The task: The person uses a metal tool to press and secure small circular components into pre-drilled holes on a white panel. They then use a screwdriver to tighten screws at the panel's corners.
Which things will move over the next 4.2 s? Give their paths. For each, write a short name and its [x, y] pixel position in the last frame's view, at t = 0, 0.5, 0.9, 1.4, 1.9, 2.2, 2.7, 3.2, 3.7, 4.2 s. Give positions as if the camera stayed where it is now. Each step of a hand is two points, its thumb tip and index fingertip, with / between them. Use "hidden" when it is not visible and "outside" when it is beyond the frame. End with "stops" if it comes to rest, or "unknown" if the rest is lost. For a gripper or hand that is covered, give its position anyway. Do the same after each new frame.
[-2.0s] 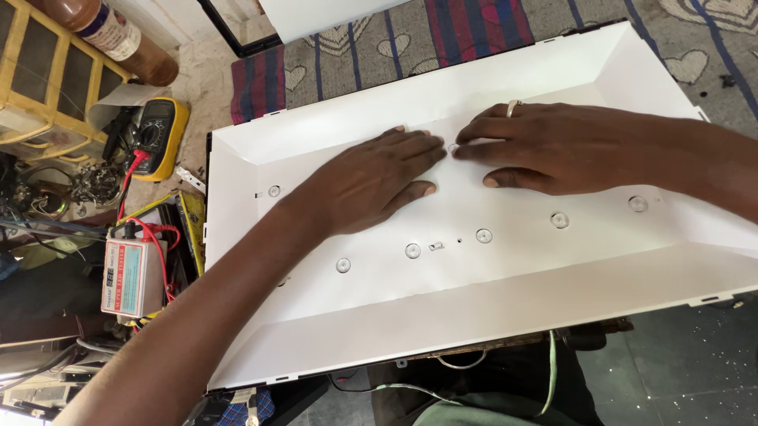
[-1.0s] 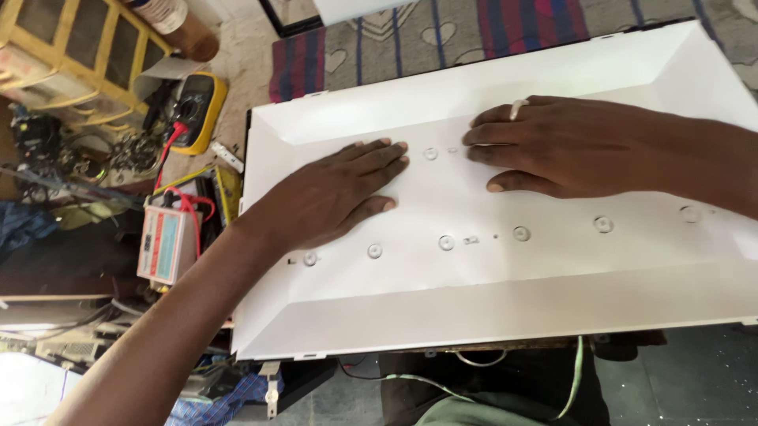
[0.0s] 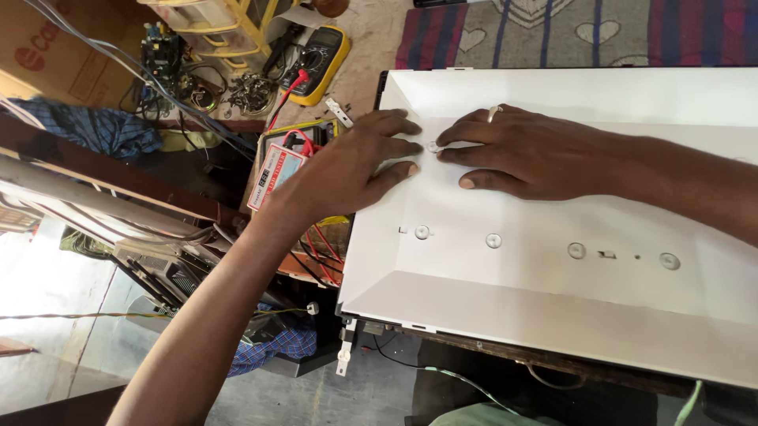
white reflector sheet panel: [604, 213] [596, 213] [595, 211] [594, 213] [596, 214] [598, 213] [599, 214] [601, 215] [596, 230] [585, 241]
left hand: [412, 170]/[417, 155] [419, 143]/[374, 93] [419, 148]/[380, 104] [417, 150]/[377, 102] [417, 151]/[376, 102] [418, 150]/[376, 101] [419, 153]/[388, 106] [420, 159]/[385, 107] [411, 206]/[374, 146] [405, 245]/[377, 176]
right hand: [465, 192]/[441, 161] [458, 190]/[431, 158] [453, 189]/[429, 160] [455, 187]/[429, 160] [453, 187]/[428, 166] [447, 153]/[432, 148] [433, 140]/[432, 133] [444, 148]/[431, 142] [480, 179]/[422, 176] [433, 257]/[415, 251]

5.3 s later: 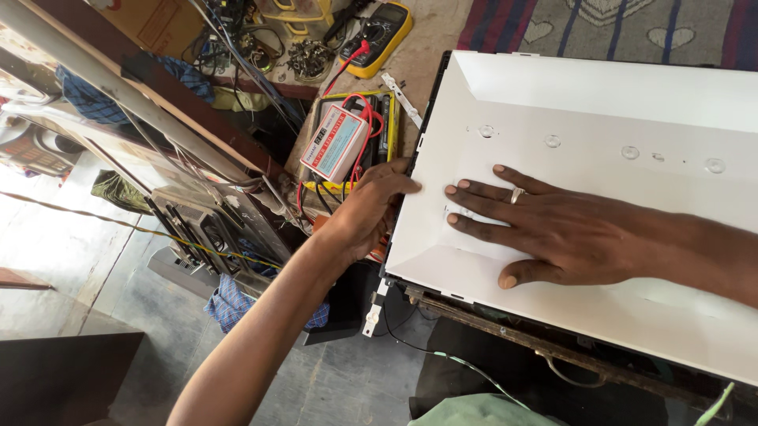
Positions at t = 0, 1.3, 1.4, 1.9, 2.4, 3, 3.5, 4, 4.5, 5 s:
white reflector sheet panel: [634, 215] [618, 202] [616, 201] [614, 206] [616, 209] [525, 256] [505, 257] [549, 218] [563, 216] [572, 211]
left hand: [418, 171]/[433, 169] [409, 148]/[425, 154] [409, 147]/[424, 156] [403, 145]/[420, 156] [420, 158]/[418, 159] [483, 178]/[482, 172] [472, 184]/[465, 186] [410, 187]/[401, 198] [406, 185]/[394, 183] [404, 178]/[392, 173]
right hand: [503, 289]/[444, 219] [441, 163]/[418, 140] [441, 164]/[418, 141] [448, 168]/[421, 158] [430, 150]/[419, 137] [437, 162]/[427, 150] [429, 166]/[424, 156] [408, 179]/[410, 167] [406, 174]/[398, 164] [402, 169]/[401, 159]

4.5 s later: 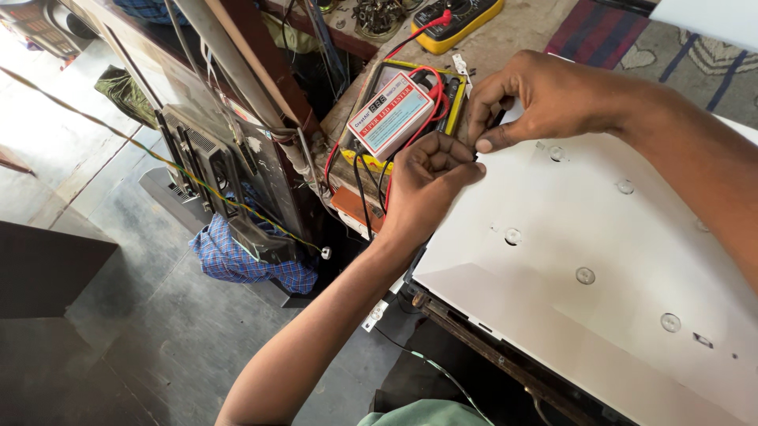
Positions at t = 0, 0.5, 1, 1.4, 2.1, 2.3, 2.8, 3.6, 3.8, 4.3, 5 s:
white reflector sheet panel: [651, 254] [663, 252] [682, 256] [719, 291] [730, 293] [740, 294] [722, 286] [720, 279] [718, 278] [755, 300] [756, 296]
left hand: [482, 168]/[468, 162] [480, 160]/[468, 151] [486, 150]/[488, 150] [497, 153]/[494, 160] [526, 139]/[513, 123] [526, 139]/[517, 124] [567, 86]/[532, 46] [624, 64]/[577, 55] [623, 60]/[577, 43] [679, 95]/[701, 31] [691, 127]/[714, 59]
right hand: [485, 157]/[477, 144] [485, 150]/[484, 139] [497, 136]/[485, 130] [567, 141]/[559, 124] [586, 196]/[572, 163] [591, 196]/[575, 159] [652, 123]/[660, 85] [683, 106]/[669, 76] [668, 146]/[681, 76] outside outside

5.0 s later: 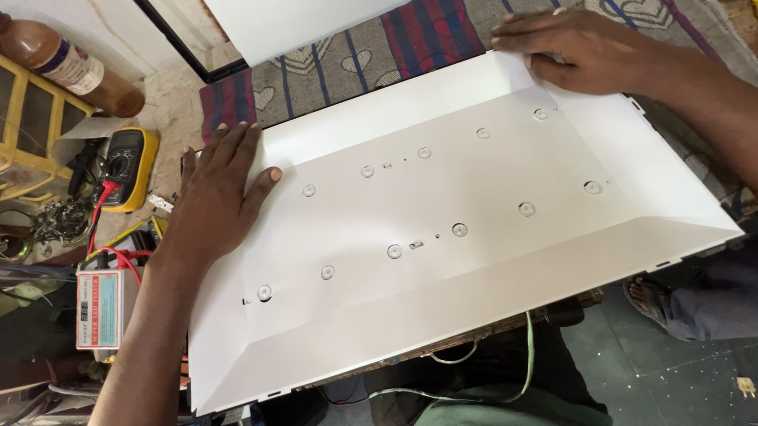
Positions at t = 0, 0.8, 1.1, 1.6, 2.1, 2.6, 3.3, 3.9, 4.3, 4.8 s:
white reflector sheet panel: [432, 204] [428, 211] [426, 213] [425, 215] [423, 216] stops
left hand: [277, 173]/[252, 128] [494, 52]/[475, 56] [496, 53]/[482, 59] [500, 47]/[470, 58] [492, 52]/[472, 61] [492, 53]/[477, 60] [495, 59]/[488, 57] [502, 57]/[486, 65] [498, 61]/[487, 63] [493, 59]/[485, 53]
right hand: [529, 63]/[501, 41] [509, 51]/[519, 45] [508, 47]/[518, 44] [508, 48]/[516, 46] [509, 51]/[514, 47] [511, 57]/[515, 46] [508, 46]/[510, 48] [521, 60]/[520, 52] [517, 58]/[513, 51] [512, 57]/[510, 51]

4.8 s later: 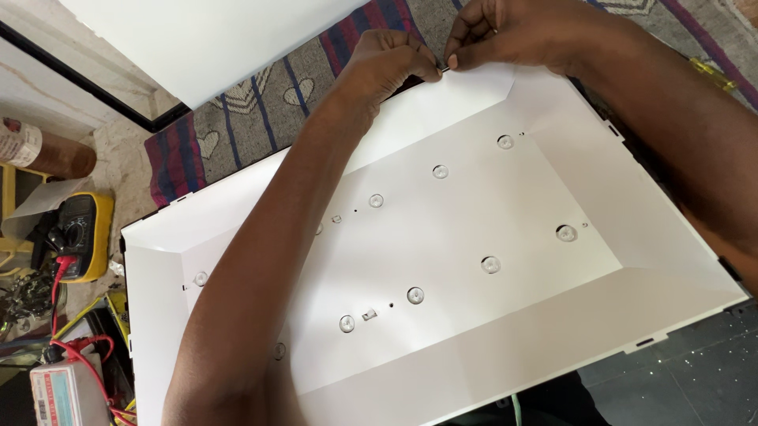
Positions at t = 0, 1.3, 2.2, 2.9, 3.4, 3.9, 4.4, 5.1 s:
white reflector sheet panel: [390, 259] [391, 253] [399, 256] [401, 258] [403, 258] [399, 250] [389, 243] [404, 242]
left hand: [435, 76]/[425, 71] [476, 67]/[459, 58] [571, 152]/[614, 118] [580, 178]/[633, 136] [618, 195]/[647, 125] outside/[658, 319] outside/[295, 358] outside/[388, 316]
right hand: [454, 70]/[451, 64] [649, 138]/[636, 117] [649, 133]/[644, 127] [642, 122]/[651, 134] [658, 159]/[650, 122] [677, 171]/[673, 123] [664, 300]/[634, 264] [480, 367]/[421, 298]

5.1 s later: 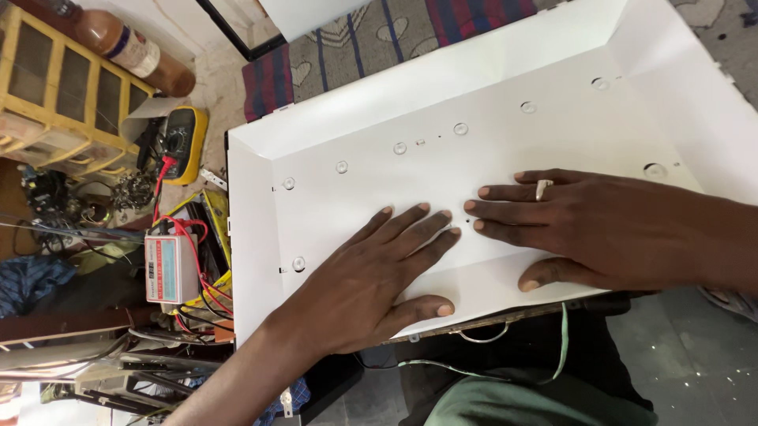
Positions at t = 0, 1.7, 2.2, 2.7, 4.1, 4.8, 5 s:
white reflector sheet panel: [468, 178] [567, 220] [567, 220] [567, 220] [457, 180] stops
small yellow screwdriver: hidden hidden hidden hidden [454, 199] [502, 178] [495, 163]
right hand: [526, 290]/[479, 223] [549, 162]/[523, 136] unknown

